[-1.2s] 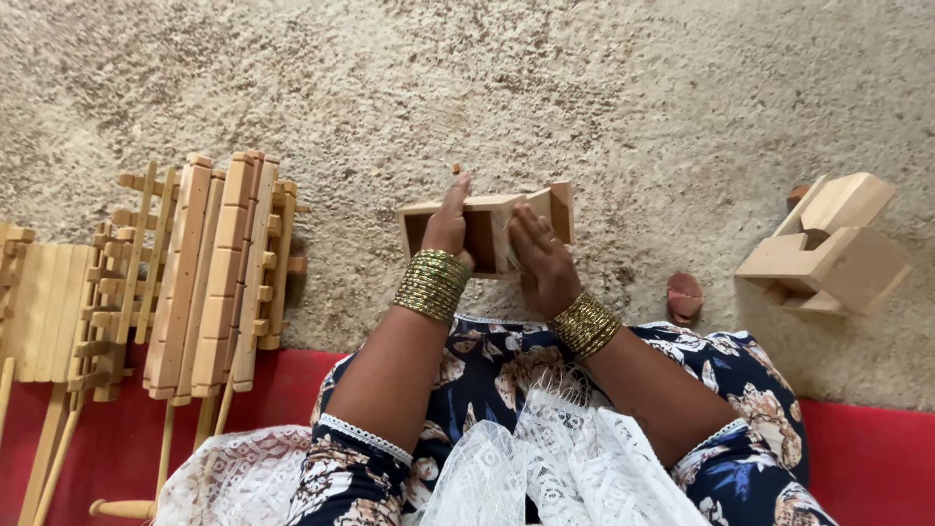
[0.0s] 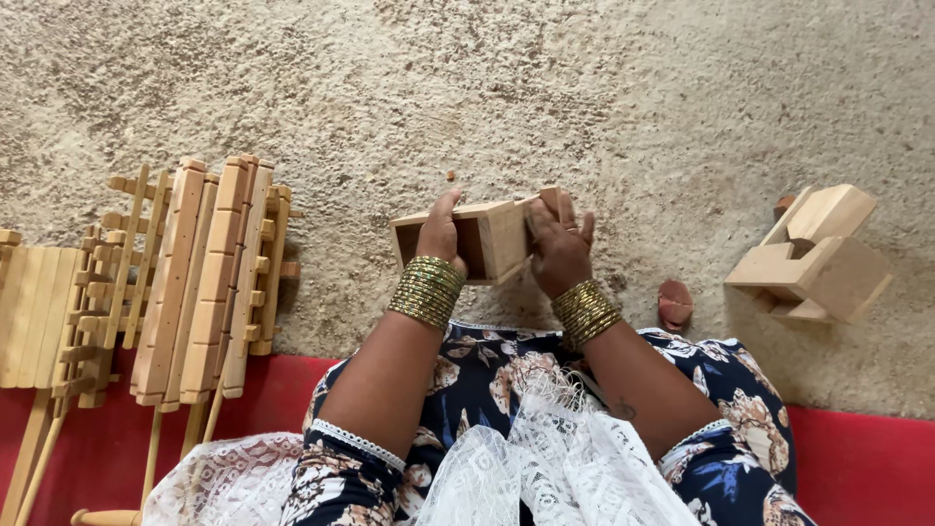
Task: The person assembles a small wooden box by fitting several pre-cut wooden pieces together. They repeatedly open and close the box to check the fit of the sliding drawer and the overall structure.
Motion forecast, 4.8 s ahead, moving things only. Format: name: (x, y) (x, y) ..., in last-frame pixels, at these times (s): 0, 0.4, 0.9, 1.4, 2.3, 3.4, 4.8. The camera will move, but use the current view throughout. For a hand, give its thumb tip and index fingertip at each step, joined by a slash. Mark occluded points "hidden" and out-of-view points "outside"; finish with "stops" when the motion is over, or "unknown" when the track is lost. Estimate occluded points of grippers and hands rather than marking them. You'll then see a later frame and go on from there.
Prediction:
small piece of sandpaper: hidden hidden (506, 214) (500, 224) (528, 223) (526, 220) (498, 252)
left hand: (453, 192)/(465, 193) (454, 189)/(469, 188) (457, 191)/(472, 192) (454, 191)/(473, 195) (429, 180)/(465, 189) (423, 184)/(453, 193) (448, 195)/(468, 202)
right hand: (534, 231)/(527, 208) (511, 242)/(499, 220) (516, 250)/(503, 229) (518, 249)/(499, 233) (537, 231)/(518, 209) (535, 234)/(524, 210) (515, 252)/(504, 227)

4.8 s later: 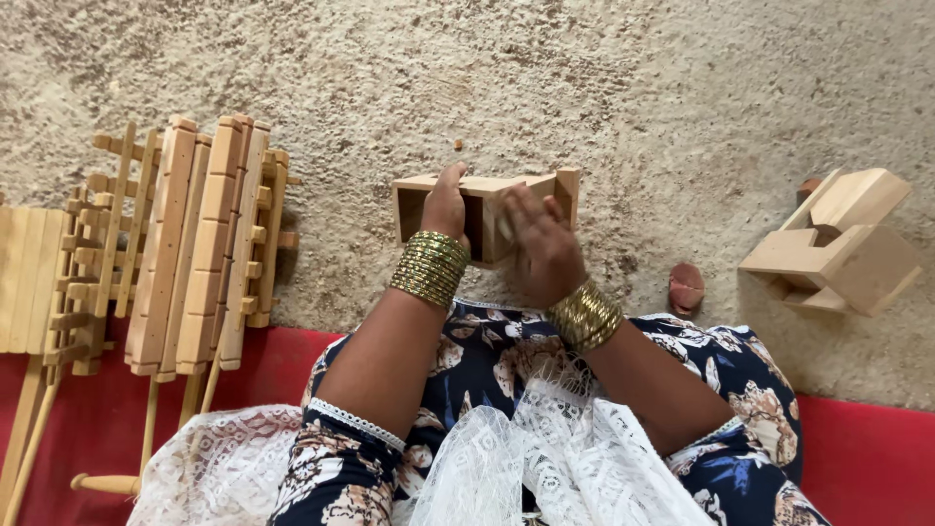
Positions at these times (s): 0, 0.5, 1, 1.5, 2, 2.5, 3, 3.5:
light wooden box with open compartments: (485, 215) (485, 216) (483, 207) (485, 208) (484, 185) (476, 170) stops
small piece of sandpaper: (505, 226) (510, 222) (493, 228) (536, 203) (558, 207) (529, 208) (519, 210) (518, 207)
left hand: (455, 164)/(475, 173) (458, 165)/(478, 174) (443, 160)/(470, 167) (447, 157)/(465, 170) (500, 193)/(502, 160) (467, 151)/(454, 128) (469, 146)/(464, 138) (461, 145)/(455, 140)
right hand: (523, 227)/(513, 200) (521, 227)/(511, 203) (511, 235)/(500, 212) (541, 201)/(542, 180) (570, 194)/(563, 179) (540, 206)/(533, 199) (533, 213)/(525, 200) (527, 215)/(522, 196)

